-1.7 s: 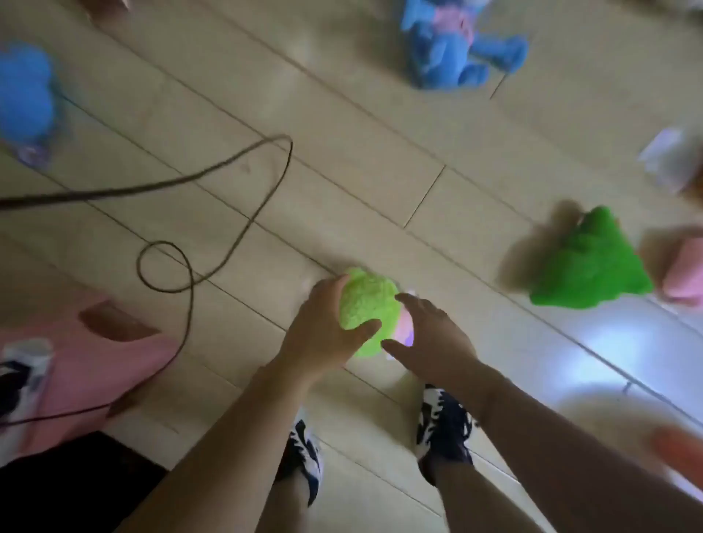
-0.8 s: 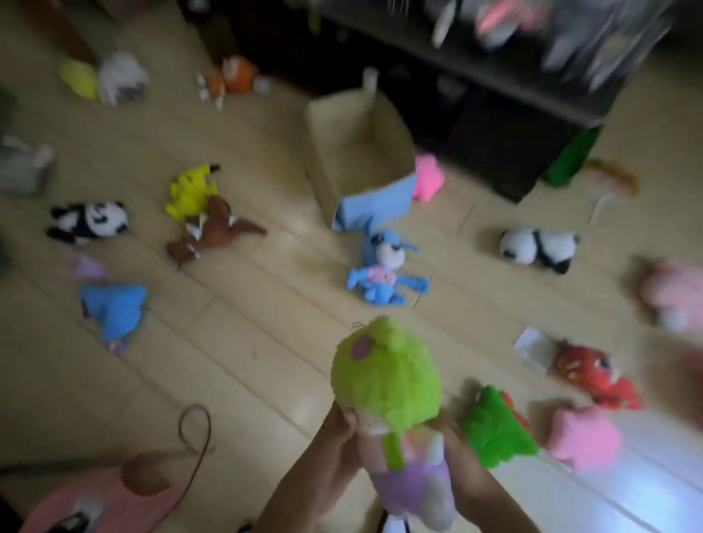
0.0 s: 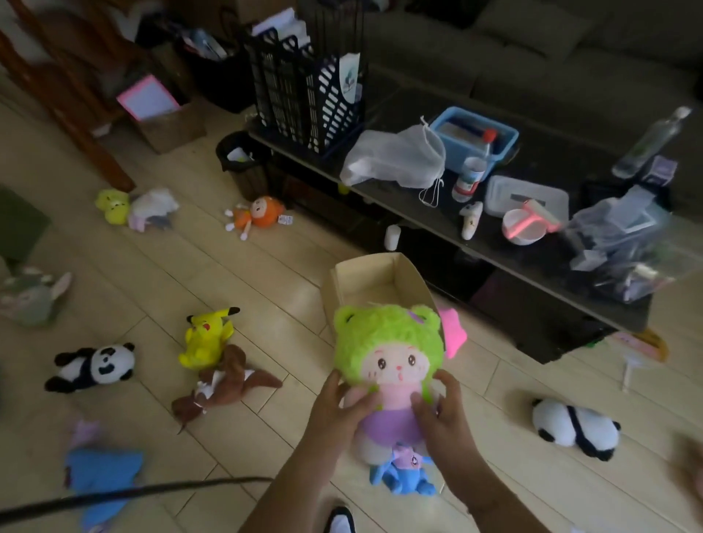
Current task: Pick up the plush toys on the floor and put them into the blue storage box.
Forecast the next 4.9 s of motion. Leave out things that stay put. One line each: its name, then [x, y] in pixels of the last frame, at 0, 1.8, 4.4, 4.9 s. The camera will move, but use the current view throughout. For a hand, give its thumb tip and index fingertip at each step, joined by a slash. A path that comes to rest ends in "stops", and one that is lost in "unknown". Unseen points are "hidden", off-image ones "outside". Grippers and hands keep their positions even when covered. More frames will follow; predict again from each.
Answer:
green-haired plush doll: [390, 379] [386, 323] hidden [350, 323]
blue plush dog: [403, 470] [426, 445] hidden [383, 346]
left hand: [383, 397]/[364, 370] [439, 455]/[409, 432] unknown
right hand: [414, 400]/[426, 377] [425, 464]/[451, 428] unknown

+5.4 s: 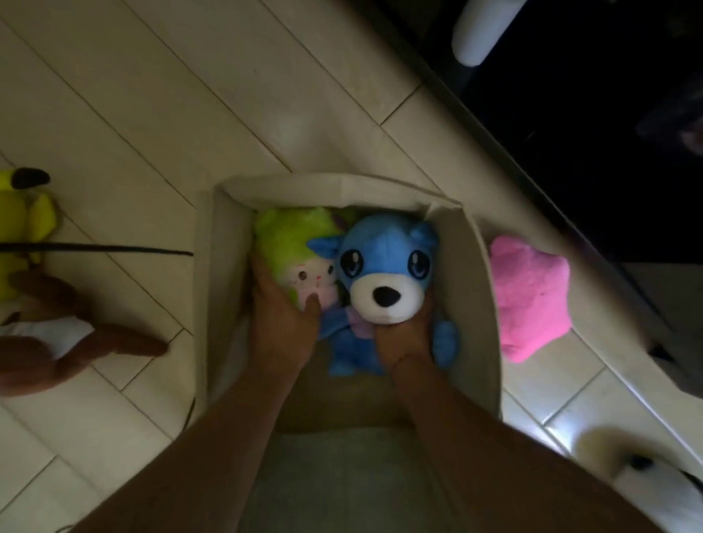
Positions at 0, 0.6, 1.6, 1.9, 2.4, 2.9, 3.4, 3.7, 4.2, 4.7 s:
hot pink paw plush: [529, 297] [511, 293] [304, 359] [293, 390] [307, 389] [309, 365] stops
plush panda with green pouch: [659, 495] [659, 495] [659, 495] [659, 495] [659, 495] [659, 495] [663, 502] [646, 496] outside outside
left hand: [318, 297]/[256, 254] [418, 317]/[416, 267] [320, 416]/[308, 379] [309, 463]/[301, 430] [335, 483]/[339, 437] outside outside outside outside outside/[498, 530]
right hand: [371, 315]/[419, 281] [477, 303]/[536, 258] [322, 385]/[338, 363] [303, 449]/[302, 439] [338, 434]/[345, 430] outside outside outside outside outside

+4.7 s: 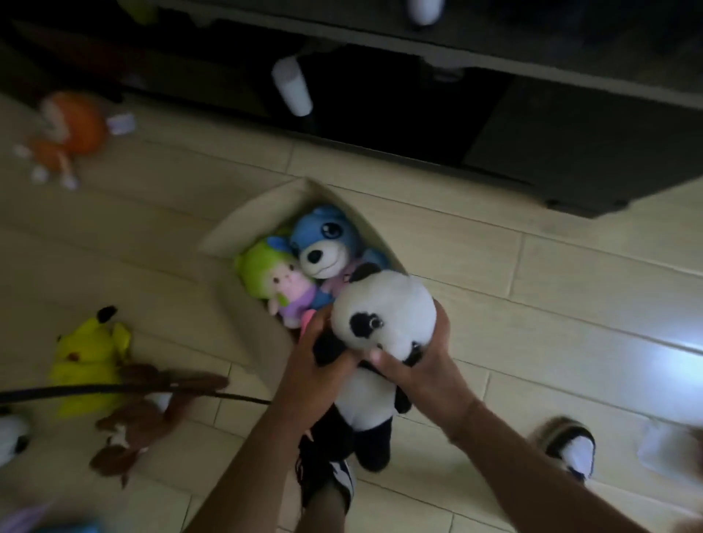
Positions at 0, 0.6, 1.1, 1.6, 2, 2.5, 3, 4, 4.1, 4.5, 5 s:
hot pink paw plush: [309, 321] [314, 336] [330, 352] [338, 356] stops
plush panda with green pouch: [373, 357] [377, 323] [369, 318] [375, 308] stops
green Christmas tree plush: outside outside outside outside outside outside outside [283, 297] [283, 293] [273, 274] [285, 284]
left hand: [366, 350]/[353, 300] [354, 349]/[341, 319] [308, 319]/[315, 312] [391, 324]/[372, 292] outside/[676, 525] outside outside [264, 319]/[263, 322] [275, 326]/[253, 312] [281, 299]/[263, 260] [299, 309]/[297, 257]
right hand: [364, 359]/[413, 300] [365, 323]/[357, 279] [355, 349]/[366, 311] [373, 363]/[384, 324] outside outside outside [279, 279]/[303, 255] [277, 270]/[295, 251] [290, 297]/[304, 264] [319, 320]/[319, 279]

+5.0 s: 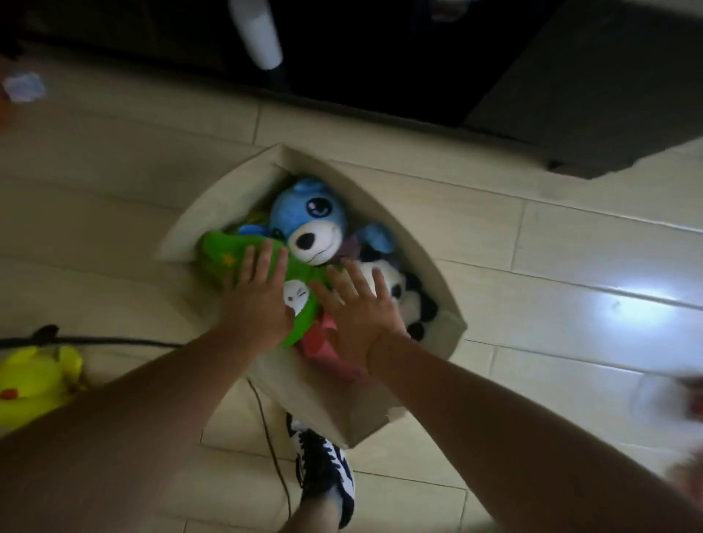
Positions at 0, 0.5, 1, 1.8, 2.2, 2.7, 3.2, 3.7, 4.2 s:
light pink paw plush: outside outside outside outside outside outside outside outside [326, 355]
left hand: [291, 310]/[283, 248] outside outside outside outside outside outside outside [345, 347]/[284, 304]
right hand: [320, 322]/[314, 273] outside outside outside outside unknown

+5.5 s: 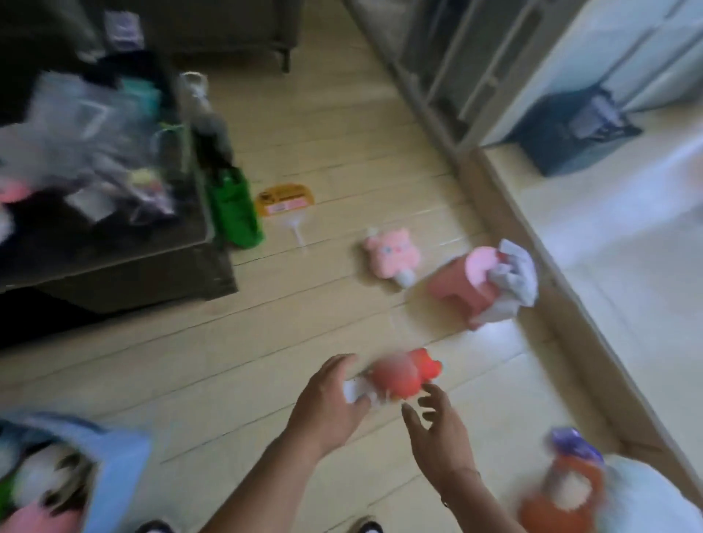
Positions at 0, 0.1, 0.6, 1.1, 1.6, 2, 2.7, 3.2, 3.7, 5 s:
pink bear popsicle plush: [392, 255] [392, 255] [392, 255] [392, 255] [393, 276] [393, 329] [302, 336] outside outside outside
red plush dragon: [403, 374] [403, 374] [403, 374] [403, 374] [403, 374] [403, 374] [381, 330] [119, 388] outside outside
left hand: [371, 392]/[356, 350] [421, 377]/[407, 351] [442, 294]/[425, 293] [418, 298]/[404, 288] [409, 294]/[397, 263] [402, 315]/[392, 304] [305, 326]/[289, 328] outside outside outside
right hand: [402, 408]/[418, 385] [456, 397]/[465, 381] [491, 331]/[491, 326] [419, 283]/[418, 290] [412, 282]/[416, 275] [411, 291]/[410, 286] [394, 327]/[400, 325] [142, 385]/[158, 371] outside outside

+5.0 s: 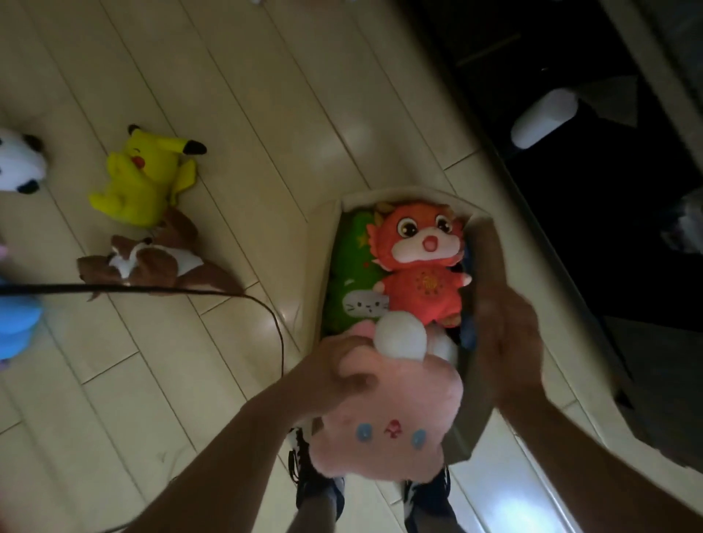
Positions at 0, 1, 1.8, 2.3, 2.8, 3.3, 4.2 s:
pink bear popsicle plush: [390, 407] [383, 392] stops
left hand: [381, 381]/[383, 347] [369, 430]/[335, 378] outside unknown
right hand: [491, 297]/[472, 301] [431, 503]/[451, 442] outside unknown

